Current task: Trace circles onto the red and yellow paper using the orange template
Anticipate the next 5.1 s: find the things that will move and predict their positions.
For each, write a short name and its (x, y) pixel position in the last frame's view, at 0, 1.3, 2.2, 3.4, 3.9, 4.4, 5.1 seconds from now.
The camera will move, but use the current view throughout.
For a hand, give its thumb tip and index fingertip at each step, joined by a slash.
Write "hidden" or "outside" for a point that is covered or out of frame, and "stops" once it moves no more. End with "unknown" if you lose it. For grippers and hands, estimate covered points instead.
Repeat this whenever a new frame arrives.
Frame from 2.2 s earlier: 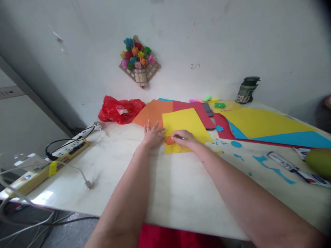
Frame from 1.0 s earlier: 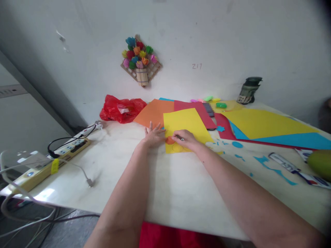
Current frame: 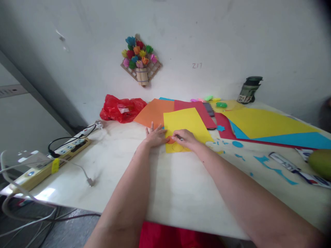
black pencil: (179, 138) (179, 138) (183, 131) (181, 132) (185, 130) stops
right hand: (173, 138)/(174, 139) (174, 138)/(175, 140) (172, 133)/(169, 132) (170, 134)/(168, 136) (172, 132)/(171, 133) stops

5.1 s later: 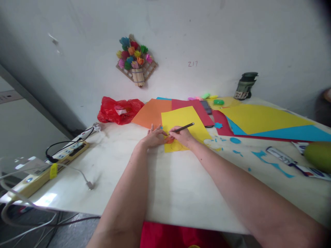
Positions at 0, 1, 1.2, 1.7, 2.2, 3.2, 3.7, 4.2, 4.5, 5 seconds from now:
black pencil: (183, 128) (173, 125) (172, 126) (171, 127) stops
left hand: (169, 142)/(167, 136) (162, 143)/(166, 134) stops
right hand: (170, 133)/(170, 133) (165, 136)/(165, 138) (164, 137)/(165, 139) (163, 137)/(165, 138) (163, 137)/(165, 138) stops

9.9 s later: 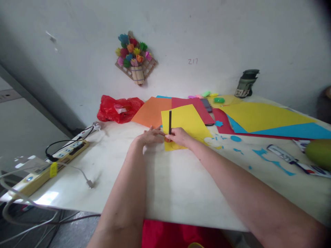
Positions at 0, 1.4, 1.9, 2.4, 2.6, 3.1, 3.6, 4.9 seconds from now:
left hand: (162, 142)/(165, 136) (166, 140)/(163, 129) stops

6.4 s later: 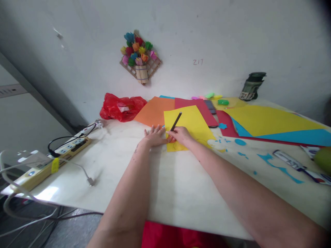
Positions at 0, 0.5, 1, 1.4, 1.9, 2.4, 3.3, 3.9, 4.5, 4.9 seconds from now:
black pencil: (176, 123) (176, 122) (177, 122) (177, 122) (179, 121) (180, 121) (187, 120) (179, 123) (183, 123) (182, 122)
right hand: (168, 132)/(169, 135) (168, 132)/(170, 135) (168, 131)/(171, 134) (168, 131)/(171, 134) (169, 130)/(171, 134) (169, 130)/(172, 133) (176, 125)/(176, 129) (173, 130)/(176, 131) stops

